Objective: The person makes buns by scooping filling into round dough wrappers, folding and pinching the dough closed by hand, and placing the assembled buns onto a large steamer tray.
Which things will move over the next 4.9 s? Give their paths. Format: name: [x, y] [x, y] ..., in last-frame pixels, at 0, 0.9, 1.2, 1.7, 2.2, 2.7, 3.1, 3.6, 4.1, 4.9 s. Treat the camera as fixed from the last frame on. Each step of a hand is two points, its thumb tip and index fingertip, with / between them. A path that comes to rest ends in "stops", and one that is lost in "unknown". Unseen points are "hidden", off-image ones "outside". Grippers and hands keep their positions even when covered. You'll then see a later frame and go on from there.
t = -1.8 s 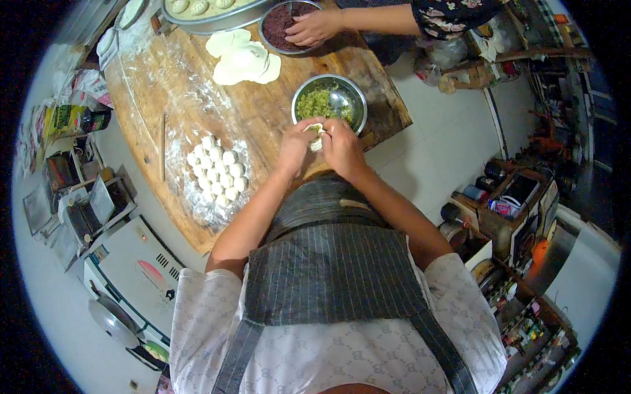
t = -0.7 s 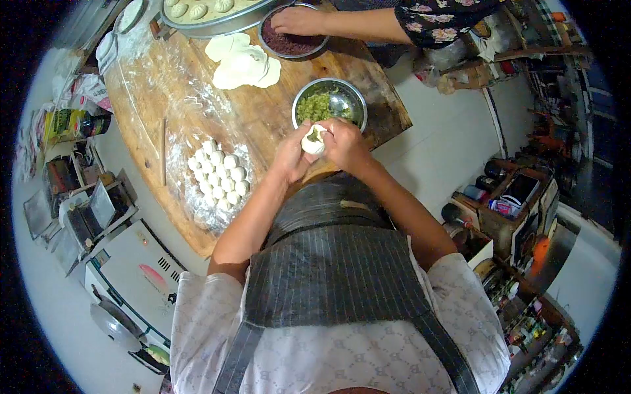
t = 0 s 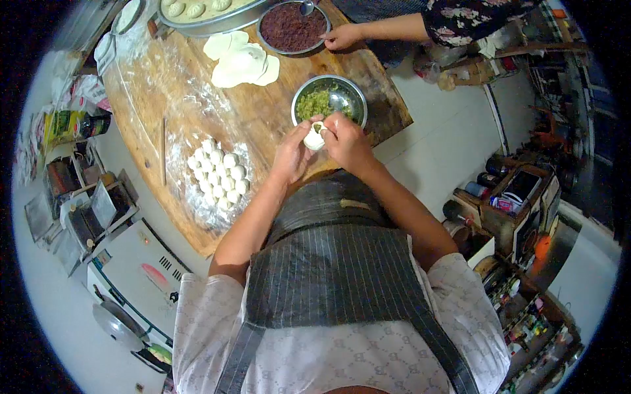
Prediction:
white dough bun with green filling: [314, 137] [308, 148] [308, 151] [308, 150] [306, 157] [304, 151] [299, 145] [290, 127] [300, 127] [301, 110]
left hand: [304, 121]/[321, 119] [305, 121]/[320, 133] [308, 126]/[320, 143] [307, 122]/[322, 137] [312, 138]/[319, 147] [300, 132]/[319, 139] [295, 126]/[313, 133] [281, 111]/[302, 114] [293, 109]/[309, 114] [277, 91]/[306, 94]
right hand: [326, 131]/[327, 126] [322, 141]/[321, 137] [320, 145]/[322, 143] [314, 149]/[315, 139] [313, 155]/[309, 144] [333, 113]/[335, 111] [329, 104]/[335, 103] [324, 108]/[326, 107] [303, 122]/[309, 123] [307, 124]/[290, 96]

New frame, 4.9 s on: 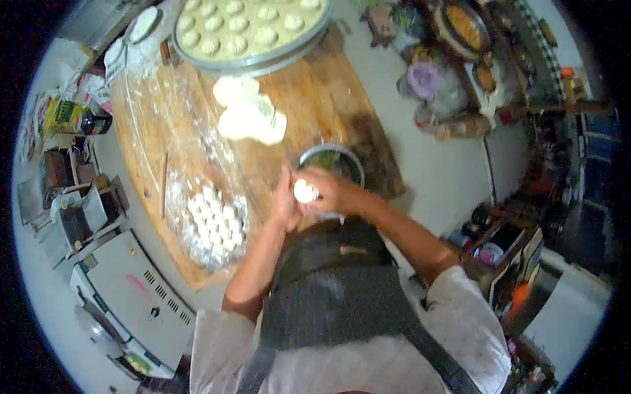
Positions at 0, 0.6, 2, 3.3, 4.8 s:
white dough bun with green filling: [305, 191] outside outside hidden hidden
white dough wrapper bun with green filling: hidden hidden hidden [280, 185] [311, 199]
metal spoon: [337, 182] [337, 182] [337, 182] [336, 180] [348, 201]
left hand: [284, 167]/[310, 171] [262, 155]/[286, 154] [228, 144]/[234, 142] [265, 179]/[279, 169] [303, 188]/[311, 184]
right hand: [308, 207]/[295, 177] [312, 0]/outside [336, 121]/[346, 120] [330, 207]/[341, 208] [355, 204]/[350, 204]

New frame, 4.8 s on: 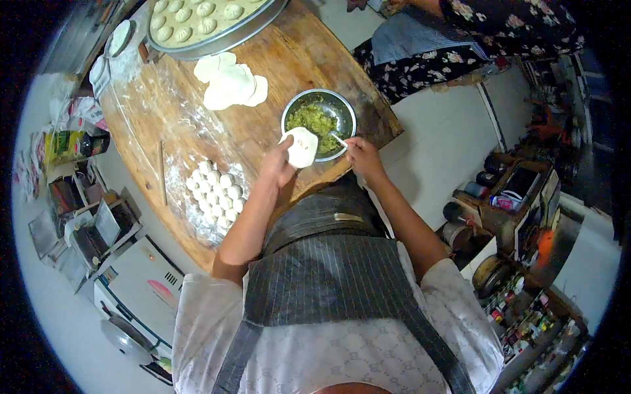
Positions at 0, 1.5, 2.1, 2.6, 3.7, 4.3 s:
white dough wrapper bun with green filling: [301, 147] [309, 134] [302, 155] [312, 166] [304, 149] [300, 150]
metal spoon: [337, 139] [328, 144] [325, 145] [321, 129] stops
left hand: [290, 137]/[299, 133] [294, 124]/[310, 123] [302, 156]/[306, 141] [319, 168]/[319, 153] [288, 138]/[301, 134] [308, 153]/[302, 134]
right hand: [348, 144]/[343, 146] [342, 157]/[339, 150] [335, 145]/[335, 146] [326, 157]/[328, 157] [322, 150]/[325, 145] [319, 149]/[322, 144]

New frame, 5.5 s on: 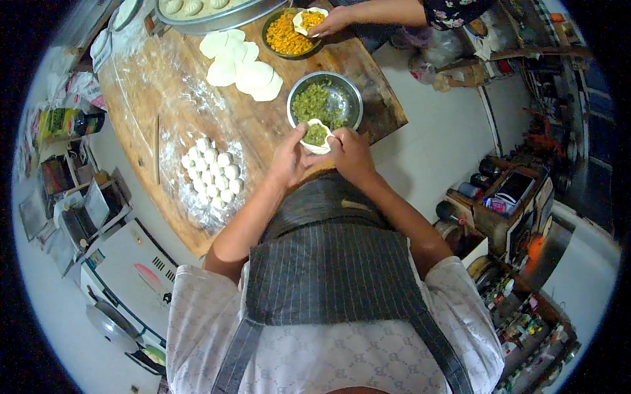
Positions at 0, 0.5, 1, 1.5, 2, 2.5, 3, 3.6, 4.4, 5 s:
white dough wrapper bun with green filling: [315, 136] [308, 134] [308, 139] [311, 146] [308, 136] [306, 141] [309, 140] [310, 140] [305, 150] [304, 158]
left hand: [305, 126]/[317, 123] [316, 135]/[314, 120] [311, 133]/[314, 125] [312, 133]/[320, 131] [295, 120]/[314, 120] [299, 124]/[318, 132] [299, 123]/[317, 126] [295, 120]/[317, 122] [306, 127]/[314, 140] [306, 131]/[315, 144]
right hand: [330, 141]/[334, 134] [324, 136]/[327, 132] [322, 138]/[323, 132] [319, 141]/[319, 136] [319, 134]/[324, 132] [319, 136]/[321, 134] [321, 133]/[324, 129] [323, 133]/[321, 129] [315, 146]/[318, 143] [310, 157]/[313, 150]

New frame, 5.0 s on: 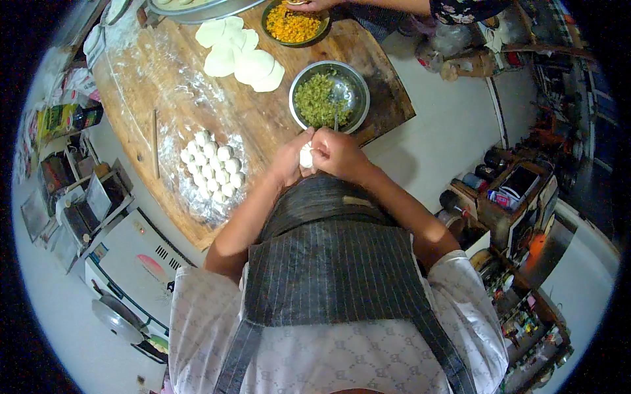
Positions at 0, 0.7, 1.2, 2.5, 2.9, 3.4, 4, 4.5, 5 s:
white dough wrapper bun with green filling: [307, 156] [300, 148] [291, 143] [314, 115] [307, 114] [289, 102] [252, 5] outside outside
left hand: [309, 127]/[319, 140] [296, 130]/[314, 143] [289, 127]/[305, 138] [303, 96]/[316, 107] [295, 96]/[313, 106] [274, 85]/[299, 91] [311, 90]/[301, 73] [249, 87]/[246, 75] [242, 97]/[238, 87]
right hand: [314, 155]/[317, 148] [333, 109]/[334, 108] [324, 88]/[326, 84] [320, 114]/[324, 114] [330, 105]/[333, 105] [297, 126]/[291, 88] [280, 34]/[272, 10] outside outside

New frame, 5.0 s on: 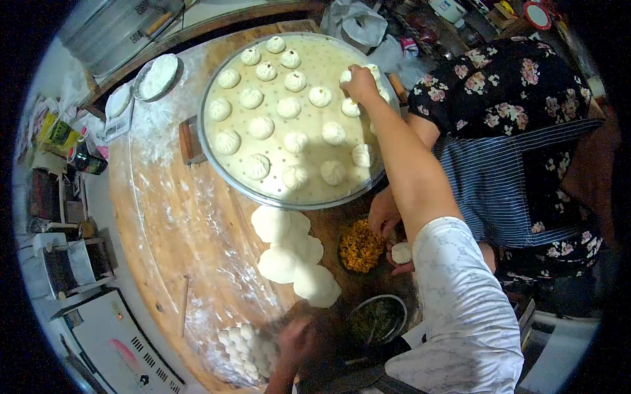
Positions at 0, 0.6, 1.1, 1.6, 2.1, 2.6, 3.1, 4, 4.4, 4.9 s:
white dough wrapper bun with green filling: [347, 78] [367, 121] hidden hidden hidden hidden hidden hidden hidden hidden
round white dough wrapper: hidden hidden hidden hidden [329, 321] [347, 353] [359, 362] [351, 345] [347, 342] [378, 341]
metal spoon: [375, 325] [375, 325] [375, 325] [372, 321] [381, 310] [380, 322] [377, 323] [389, 313] [370, 306] [386, 328]
left hand: [313, 330]/[311, 321] [283, 320]/[285, 314] [307, 287]/[313, 278] [325, 278]/[325, 267] [319, 333]/[324, 322] [340, 347]/[348, 338] [352, 359]/[362, 348] [347, 341]/[353, 333] [342, 338]/[348, 331] [372, 336]/[379, 331]
right hand: [342, 87]/[351, 68] [344, 315]/[353, 310] [370, 360]/[379, 355] [367, 350]/[380, 344] [391, 332]/[393, 326] [399, 337]/[398, 336] [390, 340]/[386, 339] [408, 324]/[405, 320] [387, 321]/[383, 319] [407, 351]/[404, 344]

